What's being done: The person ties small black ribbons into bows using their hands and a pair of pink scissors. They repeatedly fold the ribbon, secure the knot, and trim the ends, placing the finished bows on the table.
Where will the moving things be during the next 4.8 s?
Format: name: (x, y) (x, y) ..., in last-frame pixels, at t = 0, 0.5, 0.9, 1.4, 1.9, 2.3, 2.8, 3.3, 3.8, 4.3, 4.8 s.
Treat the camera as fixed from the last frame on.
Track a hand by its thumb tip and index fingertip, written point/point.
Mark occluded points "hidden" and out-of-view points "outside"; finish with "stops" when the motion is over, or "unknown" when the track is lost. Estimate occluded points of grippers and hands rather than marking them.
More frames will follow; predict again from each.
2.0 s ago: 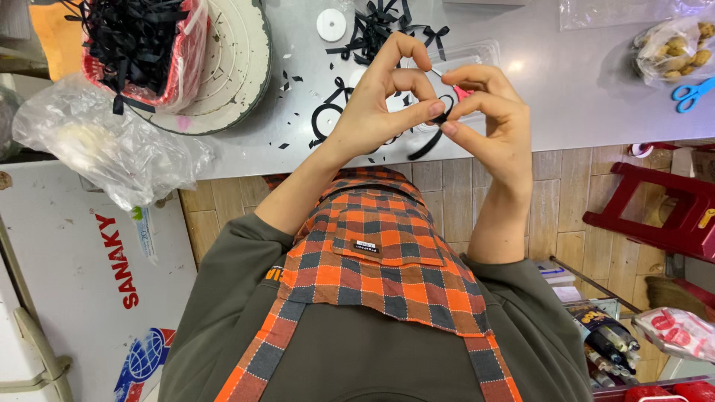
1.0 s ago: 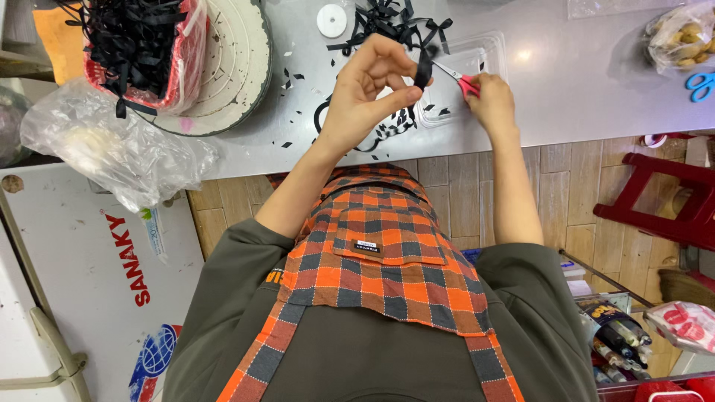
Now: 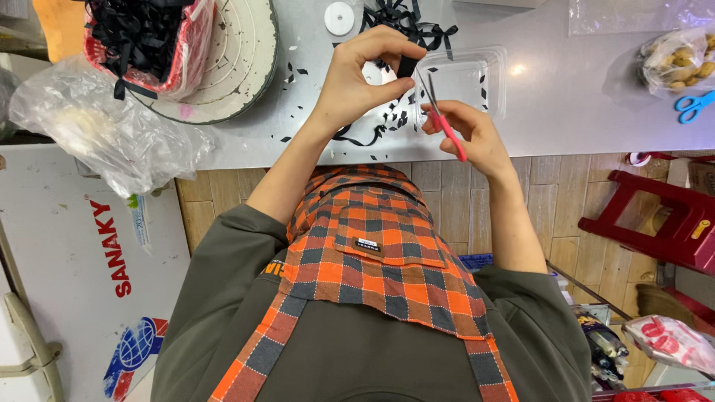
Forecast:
pink-handled scissors: (442, 121) (460, 111) (441, 123) (438, 122) (459, 94) (459, 92) (474, 84) stops
small black ribbon bow: (411, 47) (414, 38) (425, 47) (424, 46) (393, 39) hidden hidden hidden hidden hidden hidden
small black ribbon bow: hidden hidden hidden hidden (395, 116) (402, 91) (411, 75) (430, 79) (448, 81) (415, 96) (477, 89)
long black ribbon strand: (378, 133) (376, 133) (380, 135) (378, 135) (367, 148) (367, 148) (367, 148) hidden hidden hidden hidden
left hand: (411, 86)/(420, 54) (409, 78)/(417, 44) (417, 98)/(433, 50) (420, 103)/(435, 53) (391, 73)/(393, 10) (400, 70)/(399, 23) (407, 58)/(405, 23) (425, 65)/(432, 61) (430, 85)/(431, 91) (416, 86)/(405, 88) (417, 116)/(416, 107)
right hand: (438, 146)/(428, 107) (451, 139)/(448, 97) (438, 153)/(429, 112) (430, 151)/(429, 119) (462, 117)/(468, 88) (442, 104)/(451, 88) (407, 82)/(408, 87) (448, 46)/(419, 47) (494, 63)/(438, 41) (453, 109)/(435, 93) (533, 72)/(512, 87)

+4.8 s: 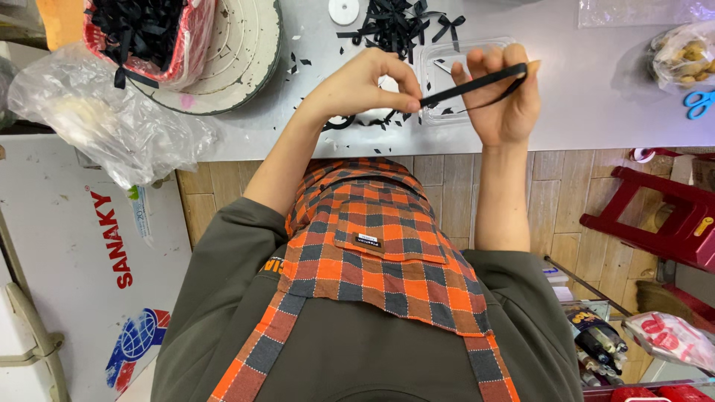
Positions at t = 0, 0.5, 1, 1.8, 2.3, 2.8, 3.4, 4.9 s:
small black ribbon bow: (478, 85) (448, 91) (465, 85) (446, 104) (444, 102) (466, 94) (457, 90) (480, 90)
left hand: (417, 112)/(416, 102) (415, 97)/(422, 97) (443, 95)/(455, 82) (437, 114)/(456, 91) (441, 92)/(429, 61) (450, 105)/(455, 78) (440, 78)/(432, 45) (456, 112)/(466, 46)
right hand: (536, 67)/(514, 82) (472, 94)/(476, 77) (478, 98)/(470, 86) (457, 108)/(444, 100) (468, 104)/(457, 100) (469, 91)/(485, 91) (477, 91)/(484, 90) (483, 92)/(489, 95)

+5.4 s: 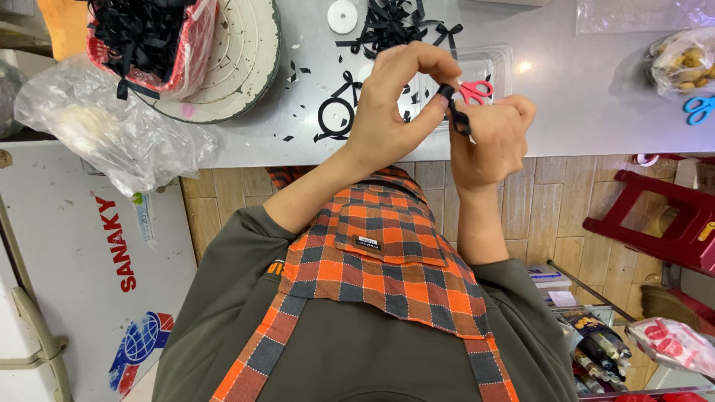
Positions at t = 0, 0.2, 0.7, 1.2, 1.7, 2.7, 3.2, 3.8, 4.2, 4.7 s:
small black ribbon bow: (456, 109) (458, 113) (462, 96) (467, 105) (461, 123) (460, 114) (473, 120) (474, 123) (475, 124) (465, 118)
left hand: (438, 99)/(448, 75) (437, 105)/(449, 92) (445, 82)/(442, 69) (454, 105)/(449, 95) (445, 114)/(444, 106) (459, 110)/(452, 101) (465, 115)/(459, 105) (457, 113)/(459, 105) (455, 114)/(460, 99) (451, 96)/(454, 91)
right hand: (451, 102)/(461, 110) (458, 104)/(465, 112) (476, 105)/(487, 81) (481, 95)/(482, 84) (469, 113)/(467, 102) (472, 104)/(466, 104) (496, 108)/(489, 103) (498, 120)/(497, 114) (505, 122)/(500, 116) (501, 131)/(512, 112)

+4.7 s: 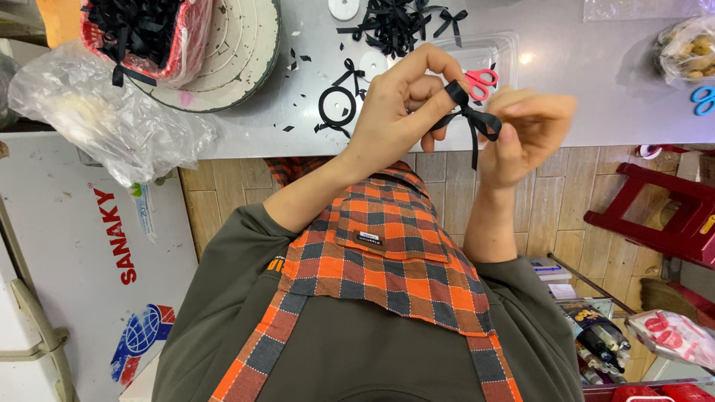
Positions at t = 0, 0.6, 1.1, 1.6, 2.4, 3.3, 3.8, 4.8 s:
small black ribbon bow: (469, 113) (478, 113) (476, 122) (477, 109) (482, 108) (459, 96) (455, 96) (474, 94)
left hand: (455, 90)/(459, 85) (459, 103)/(466, 94) (467, 115)/(471, 107) (448, 93)/(452, 88) (444, 120)/(447, 67) (443, 85)/(441, 74) (435, 82)/(427, 81) (446, 103)/(445, 75)
right hand: (506, 126)/(518, 108) (493, 97)/(492, 91) (493, 103)/(485, 107) (516, 102)/(530, 102) (507, 90)/(531, 99) (471, 81)/(477, 74) (476, 95)/(488, 112) (479, 95)/(484, 90)

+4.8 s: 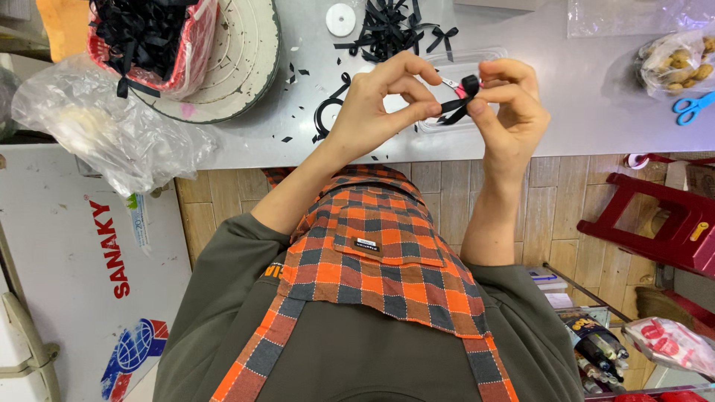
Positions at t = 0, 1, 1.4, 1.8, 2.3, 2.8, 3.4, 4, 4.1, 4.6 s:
pink-handled scissors: (459, 89) (461, 91) (455, 97) (440, 126) (443, 122) (435, 132) (432, 127) (454, 115) (451, 110) (606, 129)
clear plastic tray: (460, 89) (460, 89) (458, 92) (456, 110) stops
small black ribbon bow: (465, 99) (450, 69) (440, 51) (431, 44) (432, 43) (424, 44) (431, 46) (392, 40) hidden hidden
long black ribbon strand: hidden (384, 142) (399, 149) (388, 143) (387, 144) (380, 141) (380, 143) (391, 124) (391, 124) (388, 117)
left hand: (437, 108)/(436, 81) (426, 100)/(436, 91) (423, 107)/(437, 73) (417, 97)/(427, 61) (419, 97)/(428, 61) (408, 101)/(420, 63) (411, 109)/(424, 71) (378, 55)/(364, 32) (372, 62)/(360, 47) (395, 124)/(385, 116)
right hand: (469, 100)/(475, 96) (471, 101)/(467, 89) (463, 105)/(464, 97) (453, 119)/(454, 105) (448, 130)/(448, 112) (434, 155)/(429, 128) (424, 150)/(425, 128) (457, 128)/(467, 121) (457, 125)/(465, 117) (425, 106)/(428, 94)

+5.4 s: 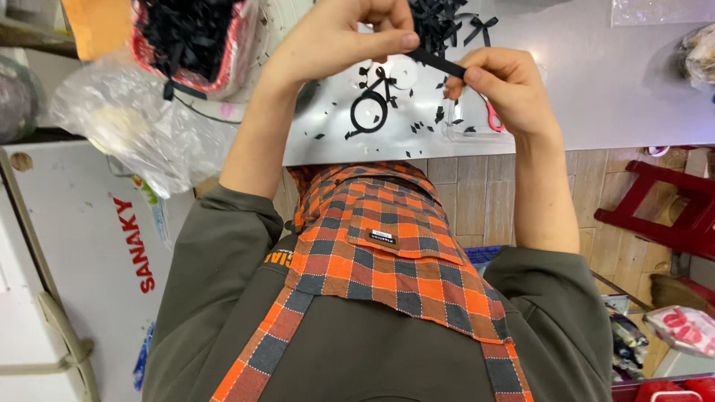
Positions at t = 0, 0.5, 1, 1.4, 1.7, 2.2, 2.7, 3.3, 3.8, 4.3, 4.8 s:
long black ribbon strand: (438, 63) (529, 76) (528, 74) (540, 83) (520, 93) (519, 81) (504, 96) (512, 99) (526, 107) (525, 82) (524, 97)
left hand: (411, 44)/(401, 46) (462, 86)/(458, 86) (497, 75)/(512, 67) (506, 85)/(528, 62) (500, 100)/(530, 84) (500, 89)/(503, 77) (493, 109)/(510, 91) (505, 94)/(496, 56) (509, 101)/(502, 76) (492, 61)/(490, 60) (513, 96)/(518, 50)
right hand: (469, 76)/(458, 84) (597, 75)/(575, 85) (527, 102)/(532, 90) (542, 94)/(532, 88) (520, 92)/(513, 82) (516, 87)/(510, 86) (495, 101)/(492, 97) (523, 98)/(515, 92) (512, 107)/(536, 104) (550, 106)/(553, 106) (527, 107)/(533, 109)

